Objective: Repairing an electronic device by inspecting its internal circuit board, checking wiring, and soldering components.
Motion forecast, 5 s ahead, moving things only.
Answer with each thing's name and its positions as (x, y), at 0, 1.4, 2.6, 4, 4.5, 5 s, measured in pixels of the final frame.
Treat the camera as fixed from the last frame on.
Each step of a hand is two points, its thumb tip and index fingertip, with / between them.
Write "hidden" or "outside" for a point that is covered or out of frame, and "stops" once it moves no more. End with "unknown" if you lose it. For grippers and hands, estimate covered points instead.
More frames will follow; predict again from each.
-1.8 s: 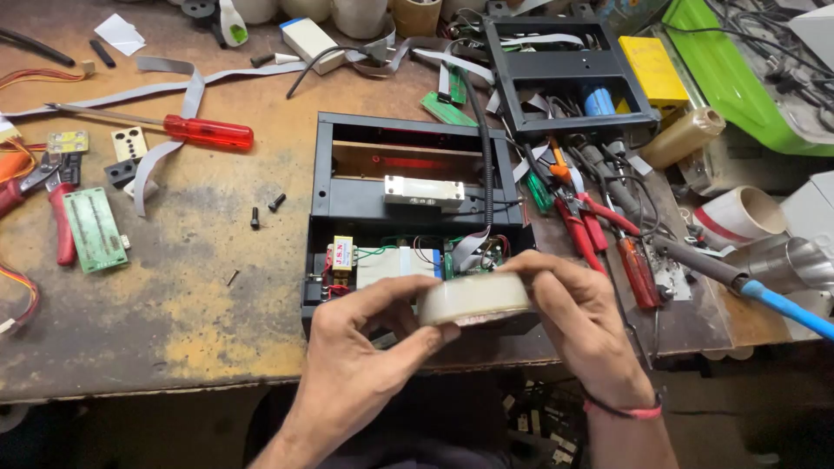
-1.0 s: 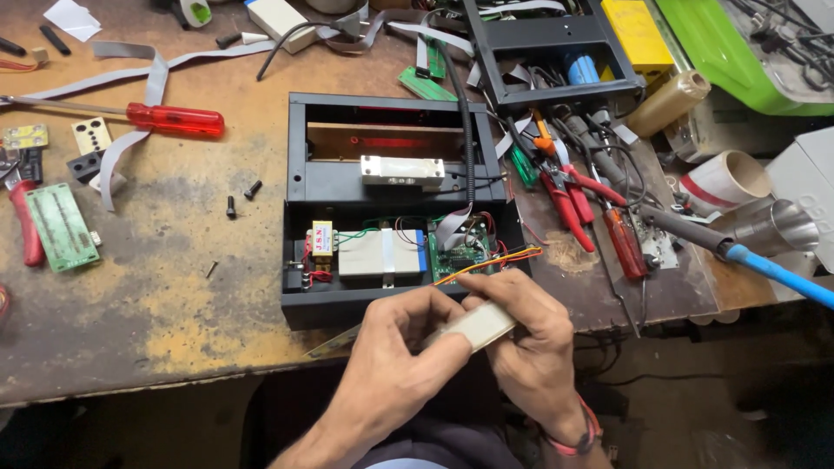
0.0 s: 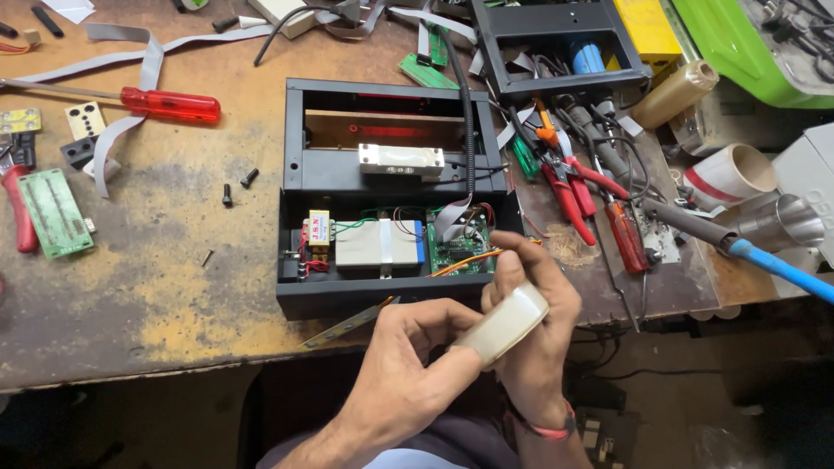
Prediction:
left hand: (477, 350)/(494, 346) (472, 352)/(485, 353) (482, 356)/(510, 334) (483, 358)/(512, 341) (491, 362)/(483, 323) (495, 357)/(471, 351)
right hand: (503, 264)/(487, 243) (494, 261)/(492, 230) (496, 261)/(499, 228) (497, 263)/(497, 244) (481, 262)/(486, 236) (479, 262)/(474, 241)

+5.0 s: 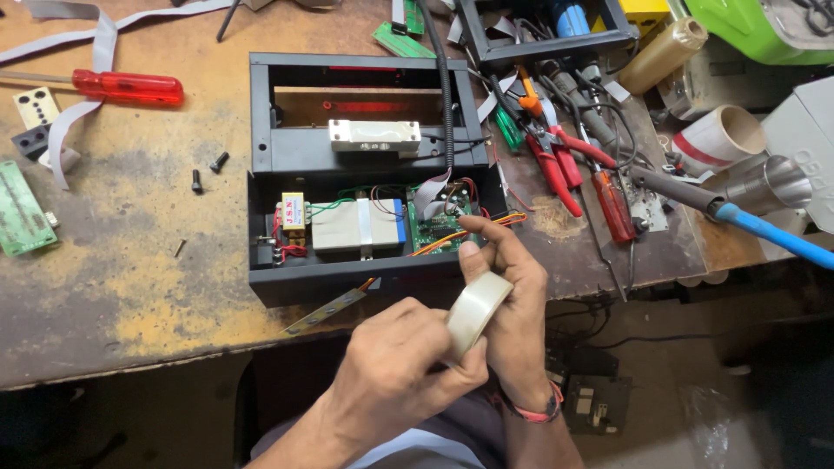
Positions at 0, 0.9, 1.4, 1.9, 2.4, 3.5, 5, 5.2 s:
roll of clear tape: (477, 314) (468, 349) (516, 309) (491, 319) (499, 317) (512, 305) outside (590, 218)
strip of clear tape: hidden hidden (442, 291) (412, 310) (441, 305) (449, 297) hidden hidden
left hand: (481, 345)/(454, 340) (455, 326)/(448, 312) (415, 269)/(403, 274) (457, 349)/(396, 303) (438, 297)/(375, 325) (414, 282)/(358, 302) (449, 454)/(224, 314) (435, 326)/(280, 205)
right hand: (465, 245)/(460, 223) (474, 320)/(485, 250) (527, 313)/(526, 257) (509, 323)/(487, 276) (488, 322)/(482, 261) (495, 314)/(491, 294) (673, 243)/(720, 211) (574, 208)/(608, 167)

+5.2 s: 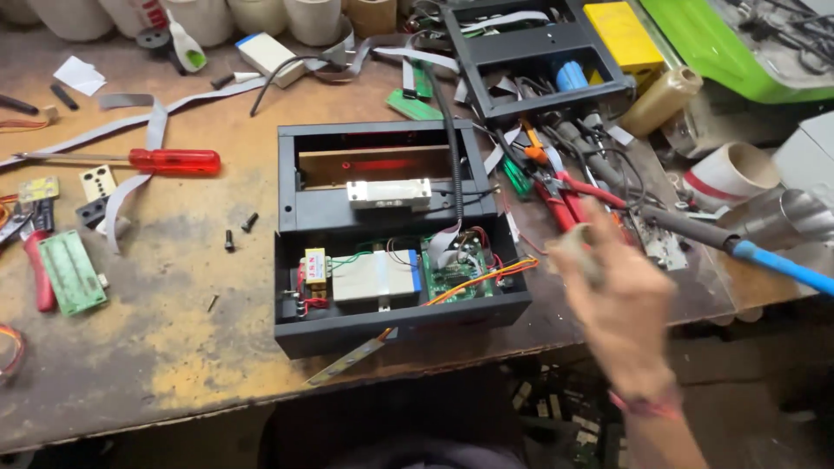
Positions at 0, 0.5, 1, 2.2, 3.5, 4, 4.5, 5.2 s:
roll of clear tape: (577, 257) (552, 269) stops
strip of clear tape: hidden (405, 259) (433, 287) (517, 287) (395, 329) (401, 330) (393, 327) (376, 318)
narrow yellow circuit board: (348, 361) (348, 361) (348, 361) (345, 357) (353, 344) (351, 343) (355, 346) (349, 357)
left hand: (404, 363)/(270, 269) (441, 272)/(379, 201) (456, 299)/(405, 229) (355, 367)/(331, 348) (371, 341)/(391, 324) (367, 340)/(386, 327) (366, 345)/(386, 328) (392, 358)/(368, 337)
right hand: (562, 248)/(589, 209) (520, 286)/(529, 252) (480, 297)/(454, 281) (578, 260)/(584, 260) (404, 322)/(400, 289) (405, 322)/(399, 280) (397, 327)/(382, 273) (383, 321)/(381, 283)

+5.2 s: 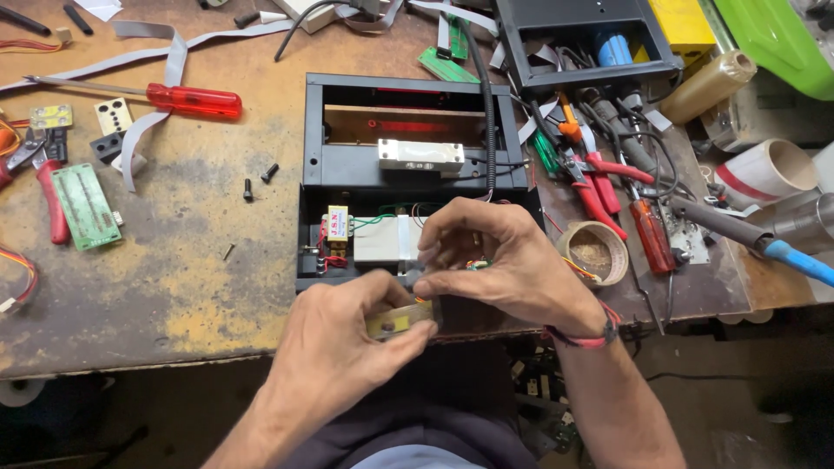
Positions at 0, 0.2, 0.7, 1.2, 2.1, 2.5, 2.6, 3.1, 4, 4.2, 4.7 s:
strip of clear tape: (417, 284) (409, 287) (411, 306) (421, 311) (424, 312) (432, 322) (433, 324) (426, 320) (416, 293) (419, 301) (412, 293)
narrow yellow circuit board: (399, 320) (398, 325) (383, 338) (384, 312) (393, 316) (395, 318) (390, 320) (416, 322) (390, 328) (397, 330) (386, 306)
left hand: (428, 327)/(403, 304) (420, 328)/(395, 290) (409, 337)/(401, 313) (412, 303)/(412, 317) (419, 324)/(412, 310) (413, 324)/(419, 310) (408, 321)/(410, 300) (410, 332)/(407, 313) (413, 336)/(396, 326) (417, 336)/(399, 327) (404, 305)/(400, 307)
right hand: (424, 288)/(424, 248) (416, 275)/(417, 252) (391, 288)/(382, 239) (455, 323)/(429, 318) (432, 341)/(418, 346) (440, 345)/(426, 350) (441, 345)/(431, 355) (440, 321)/(432, 341) (433, 329)/(430, 305) (435, 317)/(426, 293) (442, 293)/(427, 306)

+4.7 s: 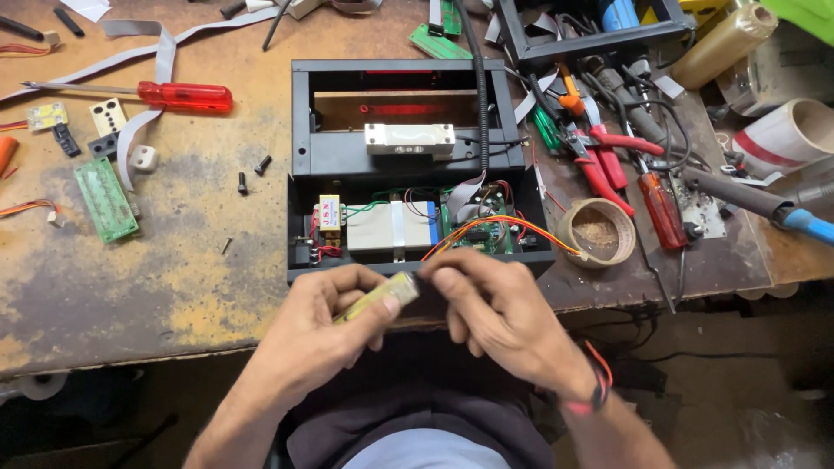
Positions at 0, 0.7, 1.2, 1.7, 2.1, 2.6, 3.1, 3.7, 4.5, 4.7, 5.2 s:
strip of clear tape: (407, 287) (412, 305) (418, 298) (414, 301) hidden hidden hidden hidden hidden hidden hidden
narrow yellow circuit board: (379, 300) (389, 317) (396, 312) (390, 318) (390, 321) (387, 306) (364, 294) (374, 295) (386, 291) (389, 290) (399, 286)
orange, red and yellow wire lead with connector: (500, 219) (500, 219) (500, 219) (500, 219) (500, 219) (487, 225) (518, 237) (536, 224) (558, 242) (555, 246) (530, 247)
left hand: (397, 299)/(395, 300) (407, 317)/(417, 326) (410, 312)/(426, 311) (413, 318)/(405, 343) (416, 322)/(396, 349) (372, 323)/(383, 293) (338, 312)/(330, 297) (344, 318)/(348, 302) (452, 251)/(458, 215) (477, 213)/(495, 200) (469, 212)/(481, 212)
right hand: (436, 286)/(422, 299) (436, 309)/(420, 316) (459, 296)/(442, 323) (432, 304)/(415, 314) (429, 295)/(421, 319) (518, 228)/(532, 205) (580, 242)/(570, 223) (604, 191)/(622, 157) (591, 179)/(584, 165) (579, 192)/(574, 175) (547, 206)/(527, 197)

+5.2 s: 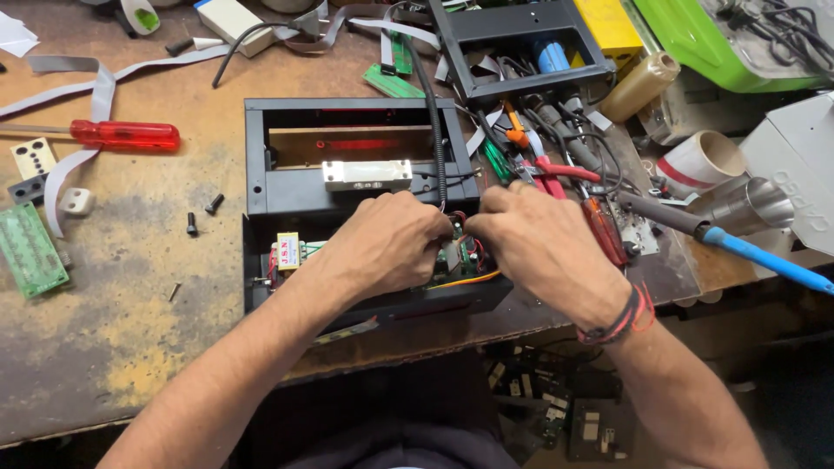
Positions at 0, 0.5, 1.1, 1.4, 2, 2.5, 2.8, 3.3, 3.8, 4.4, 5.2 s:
orange, red and yellow wire lead with connector: (480, 278) (473, 283) (455, 272) (476, 245) (458, 261) (444, 264) (419, 236) (449, 272) (458, 258) (456, 253) (430, 252)
left hand: (422, 245)/(433, 244) (435, 258)/(444, 222) (446, 190)/(428, 192) (434, 250)/(446, 227) (420, 251)/(441, 219) (411, 241)/(410, 219) (360, 226)/(371, 206) (437, 235)/(445, 219) (429, 255)/(421, 247) (451, 284)/(439, 272) (441, 316)/(407, 293)
right hand: (492, 236)/(474, 228) (465, 252)/(459, 243) (452, 219)/(434, 198) (497, 199)/(490, 188) (463, 253)/(458, 230) (460, 223)/(447, 196) (439, 254)/(430, 235) (480, 199)/(447, 215) (489, 245)/(475, 229) (477, 271)/(469, 270) (454, 258)/(445, 247)

